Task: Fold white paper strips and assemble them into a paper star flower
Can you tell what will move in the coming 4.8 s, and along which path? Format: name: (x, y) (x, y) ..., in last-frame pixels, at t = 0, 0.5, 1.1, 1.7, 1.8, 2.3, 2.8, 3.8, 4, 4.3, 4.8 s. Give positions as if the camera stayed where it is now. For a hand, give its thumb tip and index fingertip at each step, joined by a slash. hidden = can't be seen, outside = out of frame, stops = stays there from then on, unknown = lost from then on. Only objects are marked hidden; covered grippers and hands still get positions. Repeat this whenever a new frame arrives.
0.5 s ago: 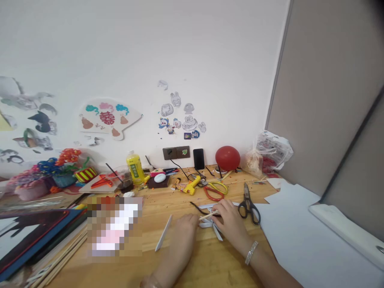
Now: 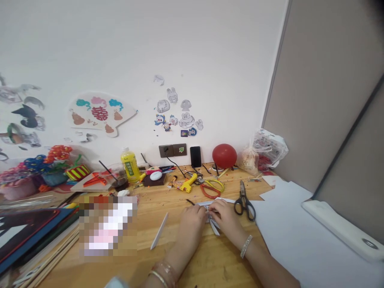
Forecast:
thin wooden stick: (204, 207) (208, 206) (208, 205) (209, 207) (209, 207) (209, 209) (197, 203) (203, 215) stops
left hand: (205, 215)/(206, 215) (206, 213)/(207, 214) (206, 213)/(207, 213) (206, 214)/(208, 214) (206, 214)/(207, 214) (205, 216)/(202, 206) (199, 212)/(198, 213) (197, 220)/(200, 220) stops
right hand: (211, 210)/(209, 214) (210, 212)/(206, 213) (209, 212)/(207, 214) (208, 212)/(206, 214) (208, 212)/(206, 213) (210, 214)/(205, 203) (208, 216)/(205, 211) (207, 215)/(205, 216) (210, 215)/(208, 219) (212, 217)/(210, 219) (210, 216)/(207, 213)

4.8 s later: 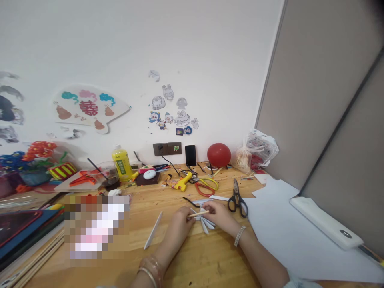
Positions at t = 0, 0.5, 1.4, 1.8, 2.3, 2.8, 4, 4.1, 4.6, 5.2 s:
thin wooden stick: (198, 214) (180, 204) (175, 206) stops
white paper star flower: (203, 218) (200, 218) (194, 213) (197, 206) (200, 209) (197, 207) (198, 217) (198, 217) (198, 219) (198, 215)
left hand: (192, 219)/(195, 220) (175, 209)/(175, 205) (182, 216)/(185, 219) (189, 217)/(193, 210) (196, 222)/(200, 222) (197, 219)/(203, 216) (198, 225)/(200, 223) (199, 227)/(199, 225) (199, 230)/(197, 227) (195, 222)/(197, 222)
right hand: (204, 214)/(202, 211) (207, 227)/(208, 224) (205, 217)/(205, 215) (209, 208)/(208, 208) (210, 209)/(208, 207) (200, 221)/(203, 216) (203, 220)/(199, 222) (203, 220)/(199, 223) (202, 221)/(200, 224) (204, 220)/(199, 220)

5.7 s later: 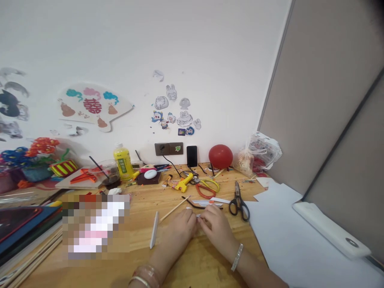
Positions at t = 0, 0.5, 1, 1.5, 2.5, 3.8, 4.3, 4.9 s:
left hand: (192, 220)/(195, 225) (194, 218)/(198, 223) (196, 215)/(201, 219) (197, 216)/(200, 221) (199, 212)/(201, 216) (199, 214)/(201, 213) (200, 219)/(204, 222) (200, 221)/(204, 221)
right hand: (201, 218)/(201, 224) (200, 219)/(201, 229) (199, 219)/(199, 218) (199, 216)/(200, 218) (203, 213)/(202, 215) (204, 214)/(199, 213) (205, 219)/(202, 223) (203, 217)/(204, 222)

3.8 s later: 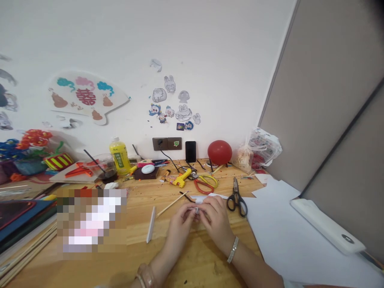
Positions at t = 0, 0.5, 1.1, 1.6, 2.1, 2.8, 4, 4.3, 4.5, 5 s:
left hand: (197, 210)/(199, 208) (197, 215)/(202, 217) (198, 216)/(201, 217) (194, 211)/(197, 212) (197, 212)/(199, 214) (197, 215)/(200, 213) (195, 214)/(198, 217) (195, 214)/(196, 218) stops
right hand: (202, 209)/(196, 209) (202, 215)/(199, 219) (200, 212)/(201, 217) (199, 211)/(198, 214) (199, 209)/(198, 212) (199, 209)/(199, 212) (198, 211)/(198, 215) (198, 212)/(198, 216) (198, 212)/(198, 216) (198, 215)/(198, 219)

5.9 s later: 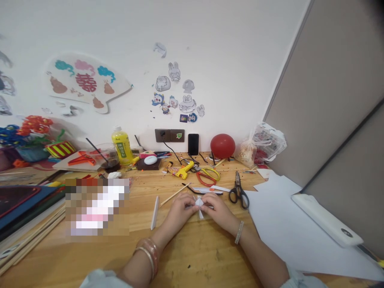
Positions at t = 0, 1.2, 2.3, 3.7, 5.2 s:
right hand: (200, 206)/(200, 209) (200, 216)/(206, 218) (200, 214)/(202, 218) (199, 211)/(199, 215) (200, 217)/(202, 222)

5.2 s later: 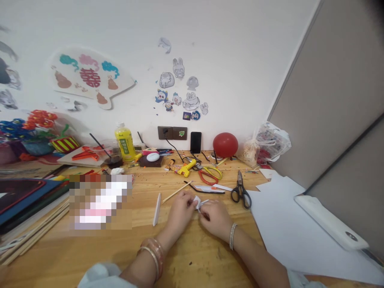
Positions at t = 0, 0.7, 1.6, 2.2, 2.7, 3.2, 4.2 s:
thin wooden stick: (177, 191) (177, 191) (177, 191) (177, 191) (176, 192) (188, 185) (197, 199)
white paper star flower: (197, 203) (200, 205) (205, 202) (201, 204) (198, 209) stops
folded white paper strip: (157, 209) (157, 209) (157, 209) (157, 209) (154, 223) (143, 212) (143, 212)
left hand: (196, 200)/(197, 206) (198, 208)/(198, 207) (196, 204)/(203, 199) (201, 208)/(204, 196) (163, 193)/(159, 196) (176, 192)/(176, 194) (197, 204)/(197, 208)
right hand: (202, 215)/(203, 220) (203, 205)/(204, 205) (213, 199)/(211, 201) (207, 205)/(209, 207) (204, 203)/(207, 210) (211, 194)/(209, 196) (202, 203)/(200, 207)

